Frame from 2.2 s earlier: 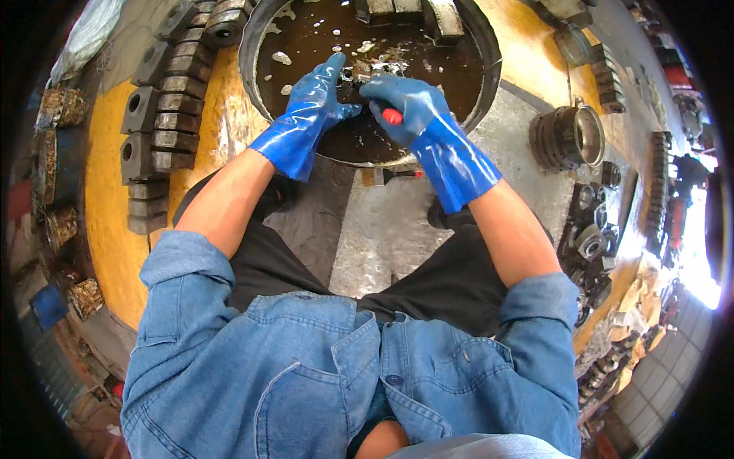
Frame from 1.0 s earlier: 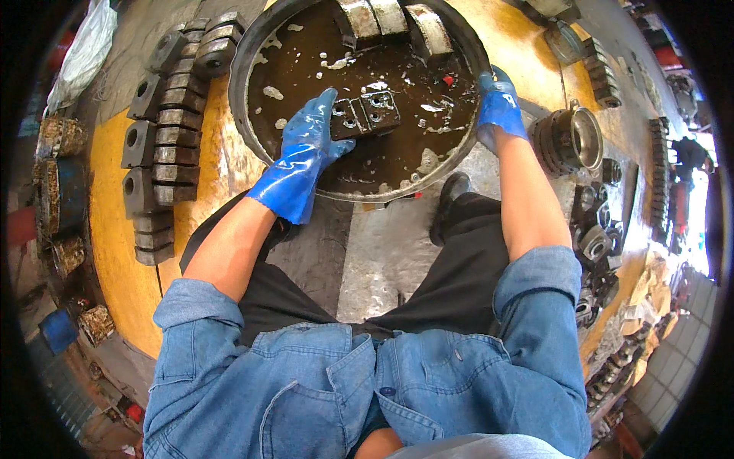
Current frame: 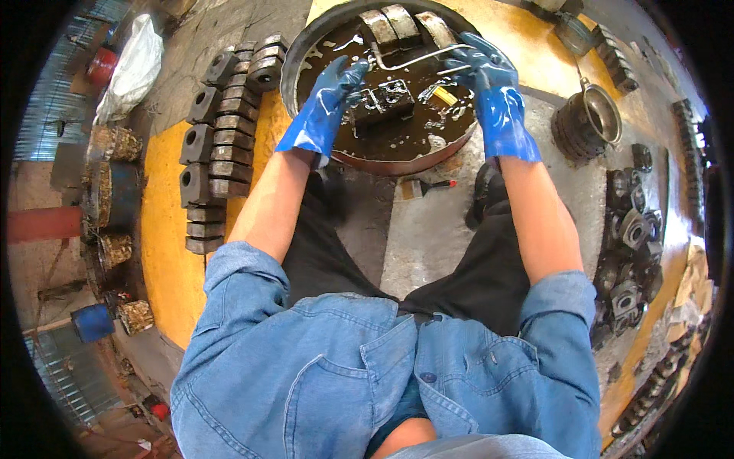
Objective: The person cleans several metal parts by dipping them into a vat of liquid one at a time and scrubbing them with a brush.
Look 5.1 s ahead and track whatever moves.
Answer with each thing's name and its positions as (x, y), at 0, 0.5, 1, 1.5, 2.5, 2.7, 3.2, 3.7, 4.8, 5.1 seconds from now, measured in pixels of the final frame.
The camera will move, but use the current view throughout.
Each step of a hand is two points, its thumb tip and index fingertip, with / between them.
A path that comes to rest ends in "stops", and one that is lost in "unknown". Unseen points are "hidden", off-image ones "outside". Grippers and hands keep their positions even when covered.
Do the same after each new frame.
curved metal block with four holes: (381, 101) (374, 103) (375, 97) (383, 100) (376, 93) (370, 93) (376, 89) (381, 89) (345, 83) (353, 81)
L-shaped metal hex key: (415, 59) (367, 76) (385, 73) (405, 103) (377, 98) (372, 97) (386, 95) (389, 96) (412, 66) (411, 63)
left hand: (360, 66)/(351, 61) (329, 80)/(352, 77) (364, 69)/(379, 73) (373, 126)/(356, 81) (370, 117)/(355, 96) (365, 117)/(351, 99) (372, 111)/(352, 95) (373, 113)/(359, 95) (320, 97)/(309, 95) (345, 97)/(340, 99)
right hand: (467, 57)/(465, 38) (390, 85)/(390, 50) (406, 85)/(402, 72) (408, 119)/(406, 123) (380, 117)/(376, 116) (381, 111)/(379, 113) (407, 115)/(409, 115) (404, 113)/(411, 115) (416, 83)/(416, 89) (410, 78)/(410, 87)

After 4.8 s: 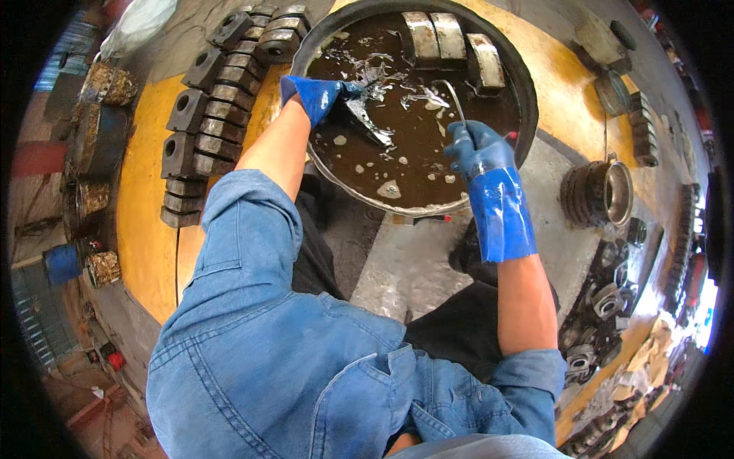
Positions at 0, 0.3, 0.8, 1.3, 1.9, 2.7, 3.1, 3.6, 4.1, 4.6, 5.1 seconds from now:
curved metal block with four holes: (369, 86) (379, 90) (417, 113) (418, 125) stops
L-shaped metal hex key: (456, 106) (457, 104) (451, 118) (447, 127) (450, 131) (457, 132) (460, 135) (464, 126) stops
left hand: (337, 96)/(326, 89) (366, 108)/(359, 106) (403, 143)/(392, 111) (400, 150)/(395, 117) (396, 148)/(386, 96) (400, 147)/(394, 113) stops
right hand: (455, 129)/(450, 133) (451, 123)/(446, 129) (453, 137)/(451, 140) (452, 144)/(453, 149) (453, 146)/(454, 153) (460, 150)/(460, 159) (458, 155)/(455, 163) (460, 145)/(456, 152) (456, 136)/(451, 143) (457, 140)/(452, 148) (459, 140)/(455, 150)

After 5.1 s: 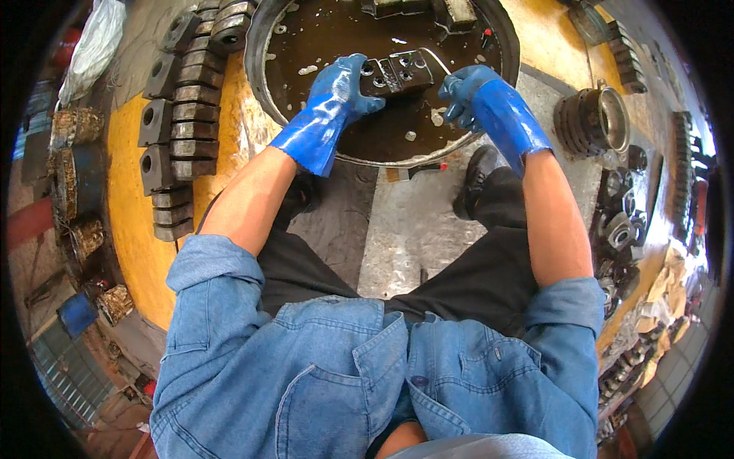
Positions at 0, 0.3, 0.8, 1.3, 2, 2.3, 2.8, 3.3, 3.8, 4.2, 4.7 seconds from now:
L-shaped metal hex key: (440, 64) (435, 62) (414, 73) (411, 75) (408, 77) (417, 77) (403, 65) (388, 67) (398, 67) (397, 64) (406, 66)
left hand: (380, 100)/(364, 65) (380, 100)/(366, 64) (380, 99)/(363, 52) (381, 99)/(362, 50) (379, 98)/(362, 46) stops
right hand: (442, 81)/(440, 92) (434, 80)/(436, 88) (425, 89)/(425, 100) (419, 93)/(420, 105) (418, 93)/(421, 104) (422, 94)/(424, 106) (412, 84)/(408, 95) (397, 86)/(394, 100) (404, 90)/(398, 101) (403, 88)/(398, 97) (406, 80)/(415, 96)

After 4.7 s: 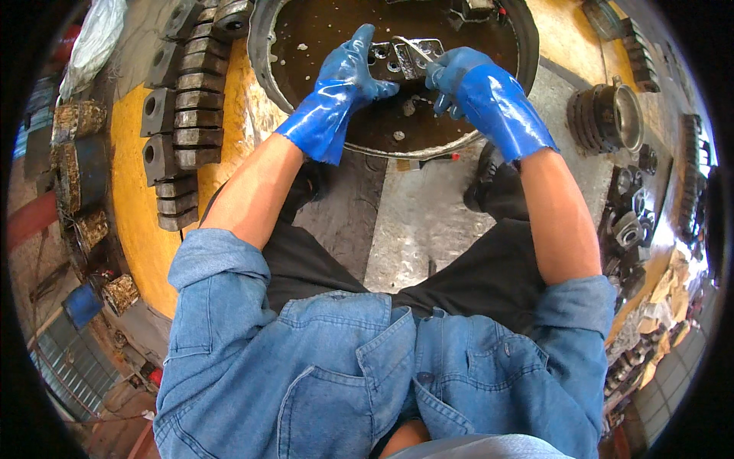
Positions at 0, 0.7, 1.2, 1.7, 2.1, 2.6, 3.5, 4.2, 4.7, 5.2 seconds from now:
curved metal block with four holes: (404, 60) (403, 55) (392, 42) (359, 28) (350, 28) (365, 14) (400, 38) (413, 43) (429, 44) (419, 45)
L-shaped metal hex key: (419, 52) (425, 64) (410, 52) (424, 41) (434, 58) hidden hidden hidden hidden hidden
left hand: (392, 83)/(366, 28) (388, 80)/(365, 30) (382, 64)/(362, 32) (341, 36)/(332, 40) (324, 42)/(309, 52) (354, 27)/(354, 37) (397, 66)/(367, 22) (403, 71)/(377, 23) (408, 72)/(387, 28) (408, 74)/(387, 30)
right hand: (419, 67)/(428, 83) (428, 81)/(430, 95) (414, 70)/(419, 78) (437, 67)/(438, 72) (446, 78)/(447, 83) (543, 43)/(552, 46) (527, 63)/(529, 59) (528, 17)/(542, 18) (484, 32)/(492, 39) (459, 21)/(463, 22)

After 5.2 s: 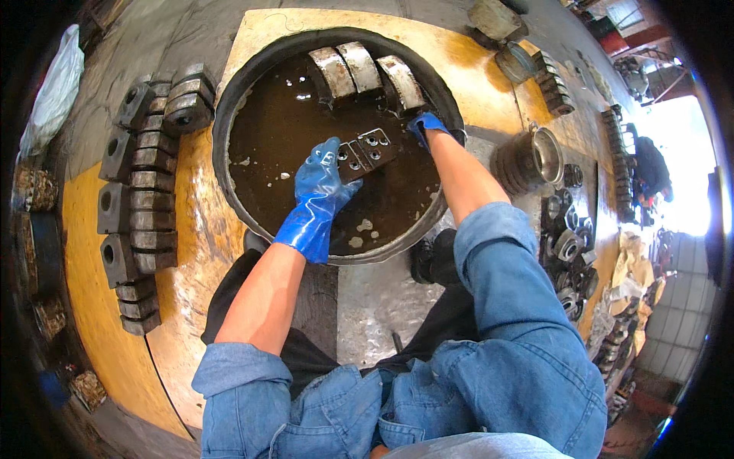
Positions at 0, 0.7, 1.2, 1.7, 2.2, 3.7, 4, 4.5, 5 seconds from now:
curved metal block with four holes: (364, 154) (365, 153) (329, 174) (322, 175) (333, 176) (333, 160) (340, 165) (341, 164) (337, 160)
brush with red-tipped black handle: hidden (421, 140) (381, 138) (348, 151) (357, 148) (329, 208) (336, 208) (343, 216) (359, 197)
left hand: (355, 181)/(335, 142) (353, 184)/(340, 144) (316, 204)/(313, 156) (328, 201)/(305, 147) (329, 201)/(305, 150) (326, 177)/(309, 151) (330, 170)/(315, 158) (335, 188)/(314, 156) (337, 187)/(314, 157)
right hand: (390, 113)/(393, 113) (421, 164)/(417, 159) (375, 155)/(386, 141) (345, 171)/(350, 158) (337, 166)/(343, 156) (331, 199)/(316, 185) (333, 200)/(317, 183) (346, 202)/(331, 185) (363, 192)/(351, 177)

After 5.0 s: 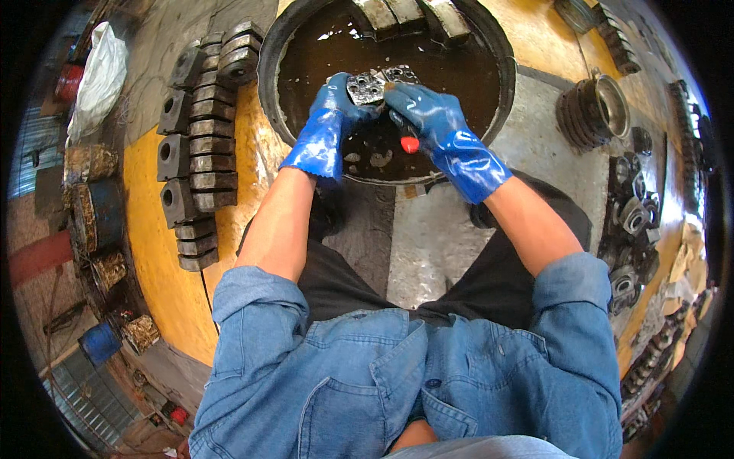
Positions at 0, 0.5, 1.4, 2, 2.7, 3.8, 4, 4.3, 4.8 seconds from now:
curved metal block with four holes: (380, 86) (375, 92) (379, 87) (373, 100) (372, 100) (383, 98) (384, 93) (372, 65) (345, 80)
brush with red-tipped black handle: (401, 119) (411, 100) (419, 57) (401, 52) (403, 84) (435, 70) (451, 63) (468, 53) (471, 56)
left hand: (380, 111)/(357, 85) (375, 118)/(355, 86) (369, 116)/(349, 85) (369, 123)/(354, 88) (375, 121)/(357, 88) (371, 121)/(352, 80) (370, 114)/(351, 75) (361, 77)/(359, 70) (325, 93)/(323, 82)
right hand: (403, 112)/(387, 95) (411, 94)/(398, 76) (393, 59)/(394, 56) (385, 47)/(388, 49) (387, 78)/(394, 88) (417, 67)/(415, 60) (427, 59)/(429, 54) (447, 45)/(443, 38) (450, 48)/(447, 42)

